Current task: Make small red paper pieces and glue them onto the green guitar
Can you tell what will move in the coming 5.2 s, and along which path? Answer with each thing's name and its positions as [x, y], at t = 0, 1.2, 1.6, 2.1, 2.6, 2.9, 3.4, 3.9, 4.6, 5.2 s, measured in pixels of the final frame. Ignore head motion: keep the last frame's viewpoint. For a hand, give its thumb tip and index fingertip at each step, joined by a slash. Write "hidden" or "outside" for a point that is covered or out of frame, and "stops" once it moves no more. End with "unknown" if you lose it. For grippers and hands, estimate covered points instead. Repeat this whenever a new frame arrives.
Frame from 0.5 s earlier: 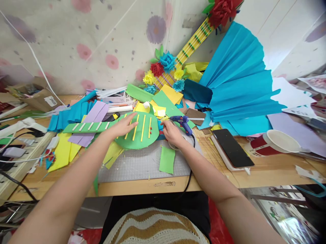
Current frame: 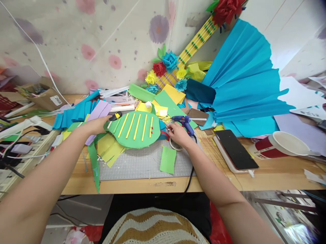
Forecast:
green paper guitar: [126, 128] [113, 112] stops
white-handled scissors: [172, 141] [172, 141] [172, 141] [172, 141] [172, 141] [172, 141] [172, 141] [169, 140] [171, 137] [158, 136]
thin pale rolled paper stick: hidden hidden [120, 137] [113, 133] [124, 134] [149, 132] [155, 135] [153, 134] [148, 132] [148, 132]
left hand: [112, 132]/[116, 118] [99, 114]/[98, 104] [123, 140]/[122, 139] [112, 132]/[109, 133] [122, 134]/[122, 136] [149, 134]/[148, 132] [151, 135]/[151, 136] [154, 136]/[155, 136] [150, 134]/[149, 135] [150, 134]/[149, 134]
right hand: [170, 130]/[167, 129] [168, 130]/[166, 131] [166, 131]/[164, 131] [166, 133]/[164, 133] [166, 133]/[164, 134] [164, 135]/[162, 134] [159, 133]/[161, 137] [168, 129]/[171, 135] [175, 141]/[179, 137] [160, 142]/[166, 132]

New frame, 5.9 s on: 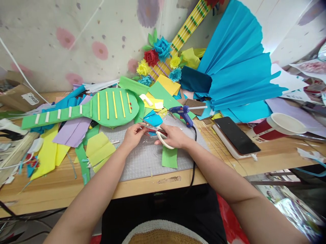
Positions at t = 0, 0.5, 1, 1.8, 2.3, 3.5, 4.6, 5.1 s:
left hand: [148, 128]/[148, 127] [147, 127]/[149, 129] [149, 127]/[151, 129] [149, 129]/[150, 133] [150, 129]/[149, 137] [152, 130]/[153, 133] [151, 129]/[150, 136] [151, 128]/[154, 130]
right hand: [154, 143]/[161, 134] [153, 139]/[160, 134] [157, 137]/[163, 131] [154, 139]/[162, 134] [157, 133]/[162, 131] [158, 132]/[163, 132] [158, 132]/[161, 130] [157, 130]/[159, 127]

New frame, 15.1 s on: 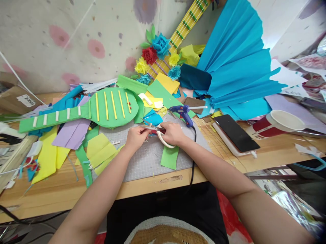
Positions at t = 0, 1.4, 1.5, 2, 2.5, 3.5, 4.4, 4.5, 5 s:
left hand: [150, 130]/[152, 133] [151, 128]/[151, 127] [151, 128]/[151, 126] [151, 128]/[152, 128] [150, 128]/[153, 130] [151, 129]/[153, 134] [149, 133]/[152, 136] [149, 134]/[151, 138] [151, 131]/[150, 137]

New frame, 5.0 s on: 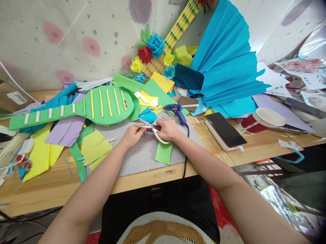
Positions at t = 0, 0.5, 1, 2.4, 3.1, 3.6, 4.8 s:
thin pale rolled paper stick: [144, 127] [140, 120] [141, 120] hidden [144, 124] [141, 122] [141, 123]
left hand: [146, 128]/[144, 134] [144, 121]/[144, 124] [144, 121]/[145, 124] unknown

